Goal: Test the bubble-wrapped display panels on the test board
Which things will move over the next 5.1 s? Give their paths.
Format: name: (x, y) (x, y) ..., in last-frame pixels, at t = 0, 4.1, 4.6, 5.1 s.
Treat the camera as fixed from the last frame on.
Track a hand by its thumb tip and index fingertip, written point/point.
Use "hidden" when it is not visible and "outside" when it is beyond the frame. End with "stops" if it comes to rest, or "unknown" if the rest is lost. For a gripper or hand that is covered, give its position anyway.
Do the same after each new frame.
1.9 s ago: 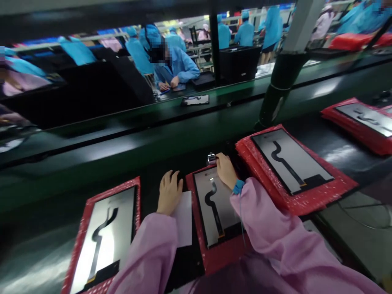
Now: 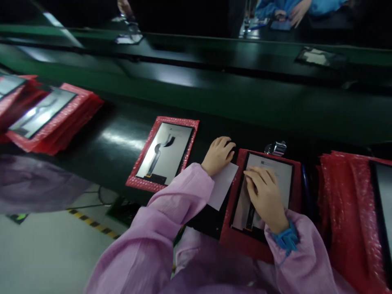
left hand: (232, 151)/(235, 147) (245, 154)/(236, 159) stops

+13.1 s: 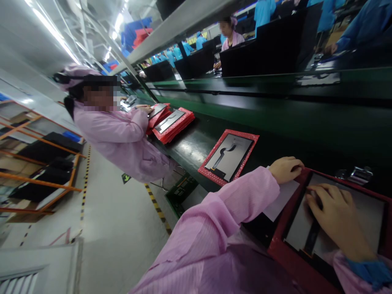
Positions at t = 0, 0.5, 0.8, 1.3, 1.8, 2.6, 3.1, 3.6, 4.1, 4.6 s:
left hand: (300, 168)/(303, 169) (300, 168)/(302, 168) (300, 168)/(303, 169) (300, 168)/(303, 169) (299, 168)/(303, 169) (300, 168)/(303, 169) (300, 168)/(303, 168) (300, 169)/(303, 169) (297, 180)/(300, 178) (289, 187)/(295, 178)

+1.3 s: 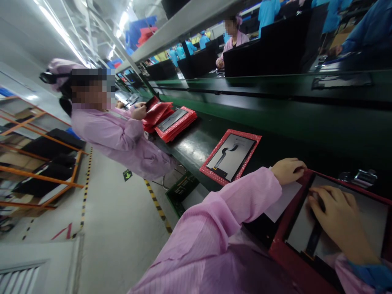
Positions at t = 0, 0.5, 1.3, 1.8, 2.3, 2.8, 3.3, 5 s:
white paper sheet: (282, 200) (282, 200) (282, 200) (282, 200) (282, 200) (282, 200) (282, 200) (299, 198)
left hand: (302, 169)/(305, 170) (302, 169)/(305, 171) (302, 169)/(305, 170) (303, 170)/(306, 170) (302, 170)/(306, 171) (300, 182)/(302, 180) (291, 189)/(297, 180) (291, 169)/(288, 164)

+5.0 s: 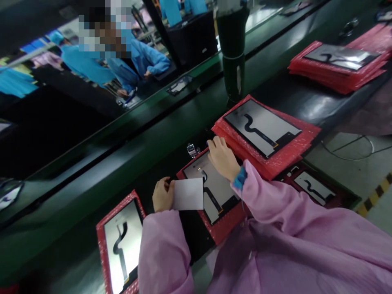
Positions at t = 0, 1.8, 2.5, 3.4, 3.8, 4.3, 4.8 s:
display panel on red bubble wrap: (122, 247) (128, 238) hidden (136, 236) stops
blue pen: hidden (244, 192) (235, 184) (199, 165) (212, 151) (203, 169) (197, 166)
left hand: (172, 181)/(170, 179) (102, 270)/(105, 273) unknown
right hand: (212, 153)/(209, 149) (235, 195)/(236, 190) (224, 162)/(219, 172) (182, 170)/(195, 177) (203, 141)/(198, 138) (193, 171)/(194, 177) (190, 172)/(182, 168)

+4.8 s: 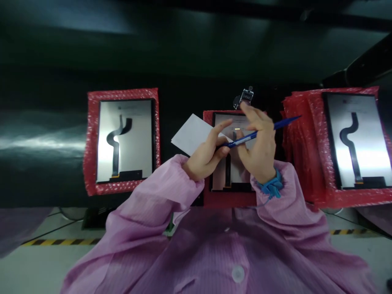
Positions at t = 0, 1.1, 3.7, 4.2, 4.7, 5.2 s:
blue pen: (262, 132) outside hidden hidden hidden (251, 158)
left hand: (229, 148)/(232, 121) (222, 149)/(225, 143) (239, 151)/(244, 134) (238, 154)/(243, 143) (236, 154)/(236, 143) (234, 149)/(234, 141)
right hand: (243, 131)/(239, 117) (389, 169)/(391, 186) unknown

